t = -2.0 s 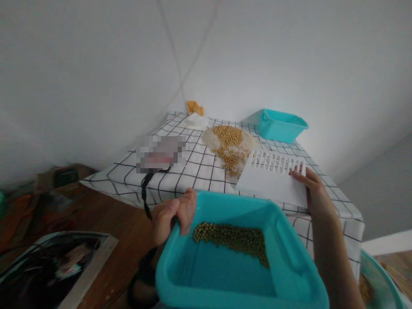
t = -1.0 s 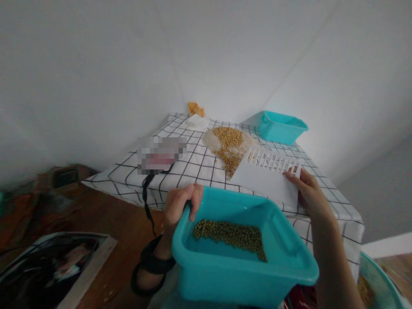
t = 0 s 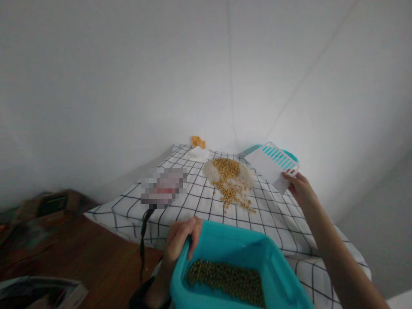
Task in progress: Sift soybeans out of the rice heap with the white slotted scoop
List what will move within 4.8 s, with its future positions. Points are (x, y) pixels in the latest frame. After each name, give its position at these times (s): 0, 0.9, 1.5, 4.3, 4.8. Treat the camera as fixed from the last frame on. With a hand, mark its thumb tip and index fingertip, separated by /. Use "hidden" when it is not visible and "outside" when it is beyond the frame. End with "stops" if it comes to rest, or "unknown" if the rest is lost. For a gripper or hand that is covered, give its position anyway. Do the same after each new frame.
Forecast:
white slotted scoop: (272, 166) (246, 165) (245, 166) (250, 166) (249, 167)
right hand: (282, 173)/(285, 173) (256, 166)/(256, 162) (257, 167)/(256, 163) (262, 167)/(261, 165) unknown

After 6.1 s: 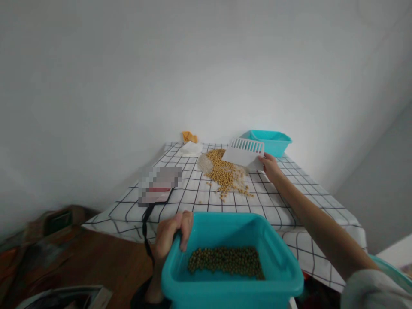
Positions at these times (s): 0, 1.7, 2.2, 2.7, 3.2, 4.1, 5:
white slotted scoop: (244, 154) (256, 167) (255, 187) (259, 179) (255, 182) (246, 191) (262, 185)
teal plastic tub with soybeans: (230, 260) hidden (230, 246) (232, 253) stops
right hand: (256, 152)/(255, 151) (273, 165)/(272, 161) (274, 183)/(271, 179) (275, 182)/(274, 179) (272, 183)/(271, 179) (263, 189)/(261, 185) (281, 189)/(281, 185)

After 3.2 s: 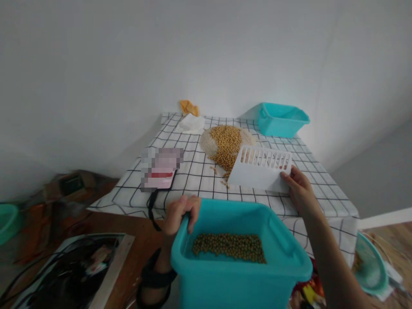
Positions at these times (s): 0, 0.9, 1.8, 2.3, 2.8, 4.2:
white slotted scoop: (261, 169) (251, 179) (269, 173) (265, 174) (265, 167) (280, 178)
teal plastic tub with soybeans: (238, 249) (237, 251) (237, 251) (237, 250) (237, 249) (256, 251)
left hand: (186, 194)/(188, 236) (186, 194)/(187, 235) (187, 195)/(188, 236) (186, 195)/(188, 236) (186, 195)/(188, 236) (205, 197)/(206, 238)
right hand: (281, 174)/(279, 168) (271, 180)/(268, 174) (289, 180)/(289, 174) (285, 180)/(284, 175) (284, 176)/(283, 171) (300, 188)/(301, 184)

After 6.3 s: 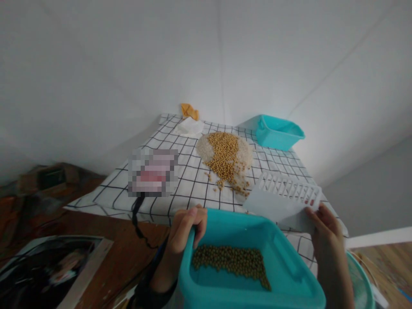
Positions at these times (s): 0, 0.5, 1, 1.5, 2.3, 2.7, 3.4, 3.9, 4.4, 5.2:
white slotted scoop: (283, 199) (262, 191) (275, 183) (275, 185) (274, 184) (272, 186) (272, 187) (268, 186) (258, 185) (252, 189)
teal plastic tub with soybeans: (246, 263) (245, 262) (245, 262) (245, 263) (245, 263) (244, 265) (245, 266) (246, 264) (246, 265) (230, 264)
left hand: (197, 206)/(192, 249) (196, 207)/(193, 249) (197, 208)/(192, 251) (196, 210)/(192, 252) (196, 209)/(193, 251) (197, 210)/(194, 250) (197, 209)/(193, 250) (197, 210)/(192, 253) (196, 208)/(192, 251) (181, 204)/(179, 248)
right hand: (305, 208)/(305, 201) (283, 192)/(282, 188) (293, 192)/(293, 187) (293, 193)/(294, 188) (292, 193)/(293, 189) (290, 194)/(291, 190) (291, 194)/(293, 193) (288, 192)/(288, 187) (278, 189)/(277, 183) (274, 192)/(270, 186)

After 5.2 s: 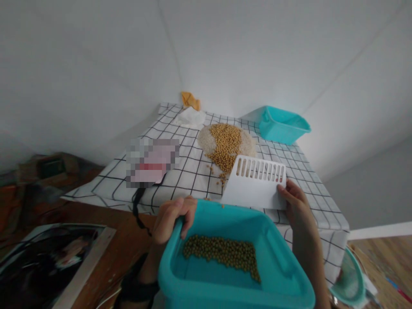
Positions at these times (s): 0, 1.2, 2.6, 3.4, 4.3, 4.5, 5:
white slotted scoop: (255, 182) (235, 180) (258, 173) (255, 172) (254, 175) (253, 177) (241, 181)
left hand: (183, 196)/(181, 240) (175, 198)/(173, 242) stops
right hand: (278, 186)/(274, 179) (255, 182)/(254, 179) (277, 181)/(278, 175) (275, 182)/(276, 177) (274, 184)/(274, 178) (273, 184)/(273, 178) (262, 184)/(261, 179)

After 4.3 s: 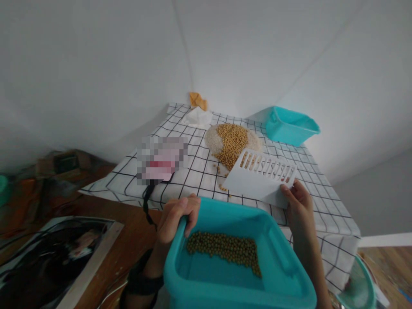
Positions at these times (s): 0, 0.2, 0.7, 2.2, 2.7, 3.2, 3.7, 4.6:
white slotted scoop: (261, 176) (259, 177) (247, 181) (265, 175) (264, 173) (262, 173) (259, 172) (265, 176)
right hand: (281, 186)/(281, 179) (280, 186)/(280, 179) (269, 185)/(267, 180) (282, 184)/(283, 180) (281, 183)/(283, 179) (280, 183)/(281, 180) (277, 182)/(278, 179) (285, 184)/(284, 178)

